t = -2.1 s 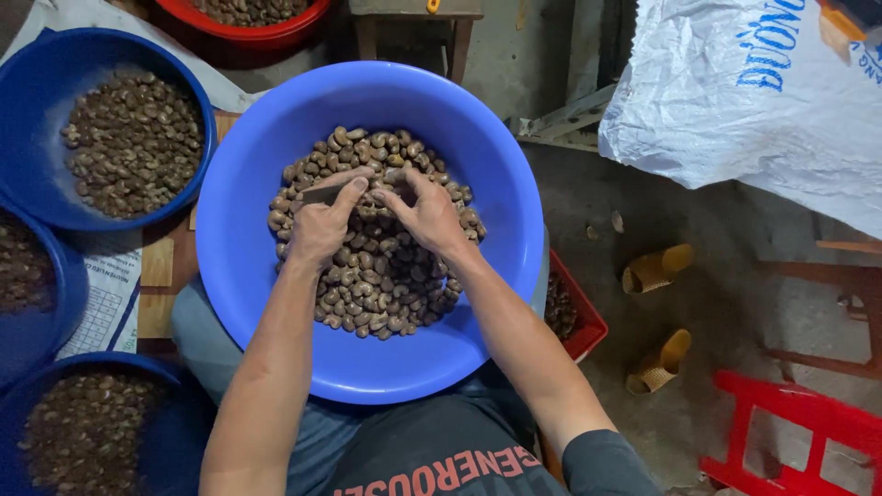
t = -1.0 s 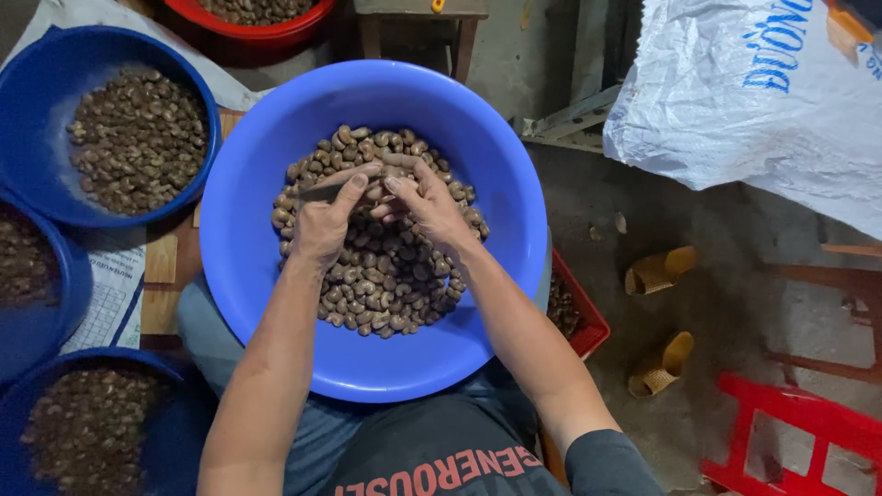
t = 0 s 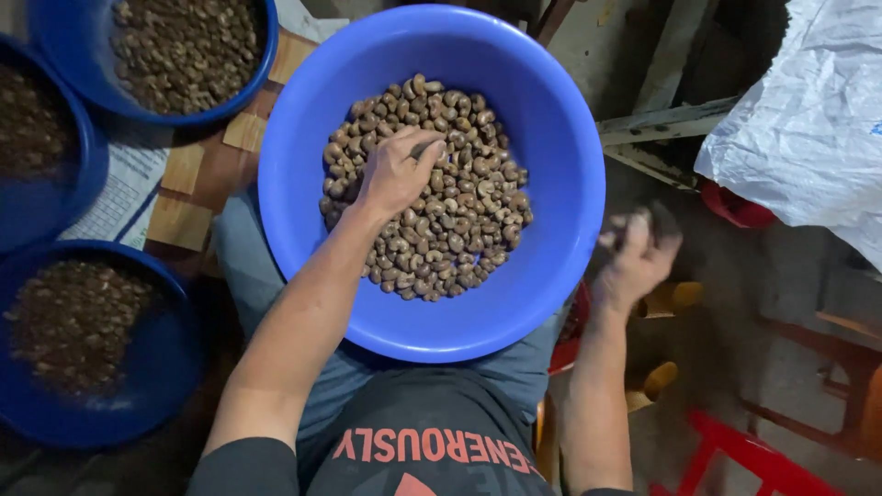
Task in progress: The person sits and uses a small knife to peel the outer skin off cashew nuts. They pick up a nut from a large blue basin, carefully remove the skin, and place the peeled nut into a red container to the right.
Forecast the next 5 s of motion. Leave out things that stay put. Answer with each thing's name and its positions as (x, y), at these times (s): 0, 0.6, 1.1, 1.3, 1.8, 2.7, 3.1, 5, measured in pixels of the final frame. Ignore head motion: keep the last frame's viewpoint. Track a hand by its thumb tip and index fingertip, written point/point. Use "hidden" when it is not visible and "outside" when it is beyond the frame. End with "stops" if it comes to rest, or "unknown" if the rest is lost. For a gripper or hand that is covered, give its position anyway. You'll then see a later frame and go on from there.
left hand: (436, 137)/(446, 132) (439, 149)/(442, 146) (439, 148)/(439, 135) (438, 147)/(440, 134) (440, 148)/(439, 146) stops
right hand: (643, 215)/(655, 207) (652, 276)/(663, 275) outside outside outside outside outside unknown

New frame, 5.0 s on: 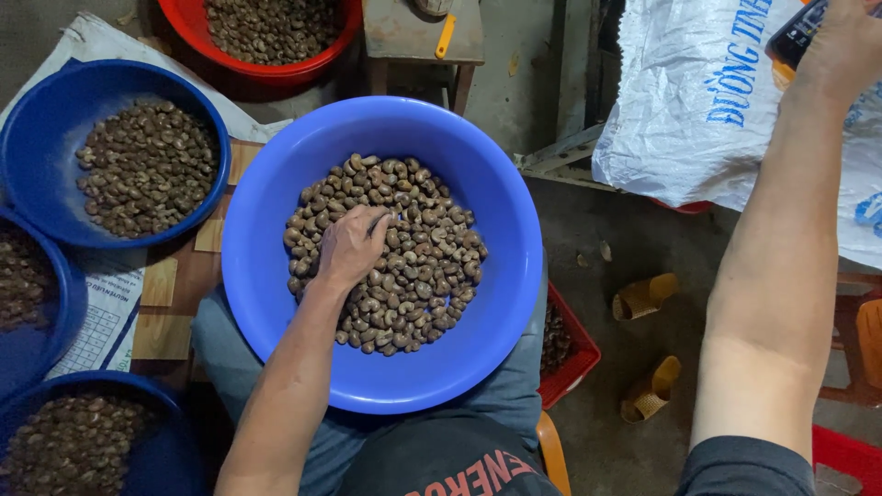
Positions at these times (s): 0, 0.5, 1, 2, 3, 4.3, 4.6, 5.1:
small dark knife: (375, 223) (373, 220) (347, 206) (342, 213) (344, 214) (350, 214) (359, 217) (357, 214)
left hand: (386, 214)/(385, 212) (384, 213)/(384, 210) (360, 194)/(349, 187) (378, 198)/(384, 190) (384, 199)/(386, 189) (371, 203)/(370, 206) (377, 209)/(379, 204) (373, 207)/(373, 200)

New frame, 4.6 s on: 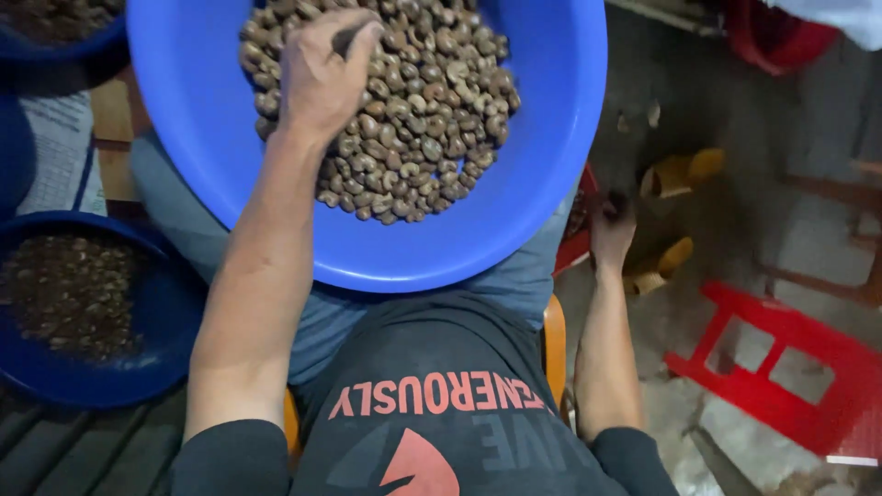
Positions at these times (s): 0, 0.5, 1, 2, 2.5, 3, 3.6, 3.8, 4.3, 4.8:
small dark knife: (346, 39) (345, 35) (342, 36) (320, 27) (313, 26) (320, 26) stops
cashew nut: hidden hidden (419, 34) (390, 26) (392, 18) (396, 23) (385, 21) (385, 25) (393, 21) (395, 20)
left hand: (372, 27)/(377, 19) (367, 25)/(368, 12) (360, 10)/(370, 3) (373, 7)/(385, 0) (377, 4)/outside (378, 11)/outside (367, 4)/outside (380, 9)/outside (371, 7)/outside (379, 15)/(389, 4)
right hand: (604, 199)/(608, 191) (491, 52)/(487, 20) (421, 32)/(423, 28) (384, 35)/(397, 0) (384, 28)/outside (382, 31)/(408, 12) (374, 31)/(390, 18) (373, 32)/(387, 16) (381, 28)/(396, 5) (390, 26)/(401, 3)

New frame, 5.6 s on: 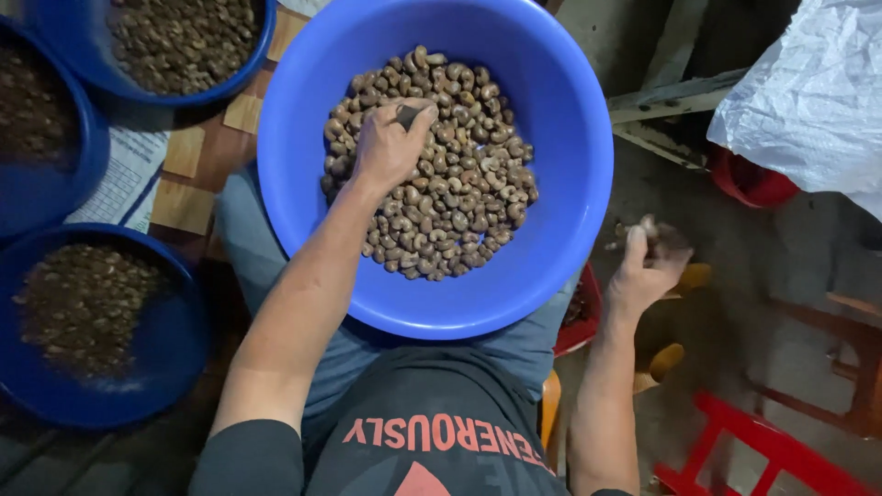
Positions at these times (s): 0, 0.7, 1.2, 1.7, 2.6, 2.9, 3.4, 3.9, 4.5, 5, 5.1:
small dark knife: (408, 116) (424, 128) (419, 122) (407, 117) (409, 120) (407, 121) (408, 123) (409, 123) (409, 121) stops
left hand: (429, 110)/(433, 108) (439, 120)/(439, 119) (427, 114)/(431, 106) (450, 107)/(464, 96) (452, 116)/(461, 110) (454, 114)/(463, 111) (455, 118)/(463, 112) (455, 116)/(464, 110) (454, 117)/(462, 109) (453, 112)/(462, 106) (450, 110)/(459, 106)
right hand: (633, 229)/(658, 228) (591, 181)/(603, 167) (443, 152)/(442, 130) (463, 126)/(468, 105) (454, 128)/(467, 99) (460, 126)/(466, 95) (457, 131)/(464, 96) (458, 132)/(466, 97) (448, 129)/(460, 105) stops

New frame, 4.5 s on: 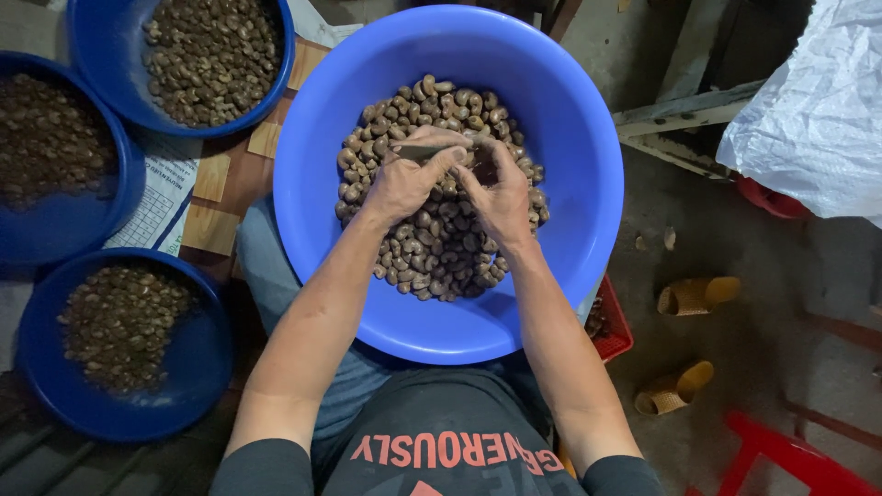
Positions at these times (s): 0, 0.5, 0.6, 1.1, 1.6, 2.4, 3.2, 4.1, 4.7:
small dark knife: (419, 152) (418, 151) (416, 148) (414, 151) (416, 154) (436, 162) (424, 152) (406, 143) (400, 142)
left hand: (462, 146)/(471, 138) (461, 141)/(470, 135) (458, 140)/(468, 135) (461, 142)/(470, 132) (472, 142)/(473, 132) (450, 151)/(454, 148) (433, 144)/(439, 137) (451, 128)/(456, 125) (447, 132)/(457, 127)
right hand: (457, 158)/(469, 134) (459, 157)/(468, 138) (458, 158)/(466, 137) (472, 156)/(469, 137) (477, 156)/(467, 141) (601, 281)/(614, 284) (470, 158)/(473, 140) (467, 141)/(468, 122) (464, 153)/(469, 127)

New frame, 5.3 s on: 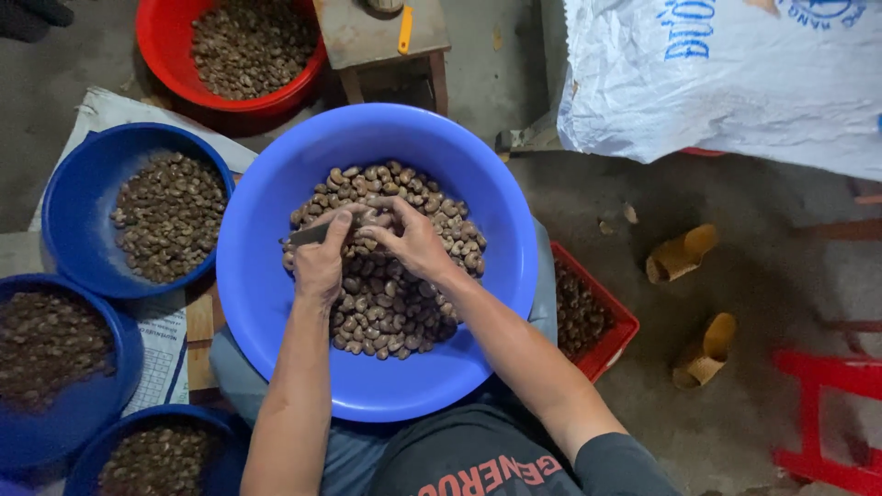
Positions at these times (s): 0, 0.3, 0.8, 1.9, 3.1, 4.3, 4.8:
small dark knife: (311, 234) (312, 236) (318, 233) (314, 235) (315, 234) (315, 231) (326, 222)
cashew nut: (361, 220) (365, 221) (370, 220) (368, 217) (366, 216) (382, 208) hidden
right hand: (366, 227)/(370, 202) (367, 227)/(371, 205) (367, 230)/(373, 208) (370, 218)/(367, 199) (367, 225)/(367, 200) (378, 215)/(389, 191) (571, 241)/(580, 241)

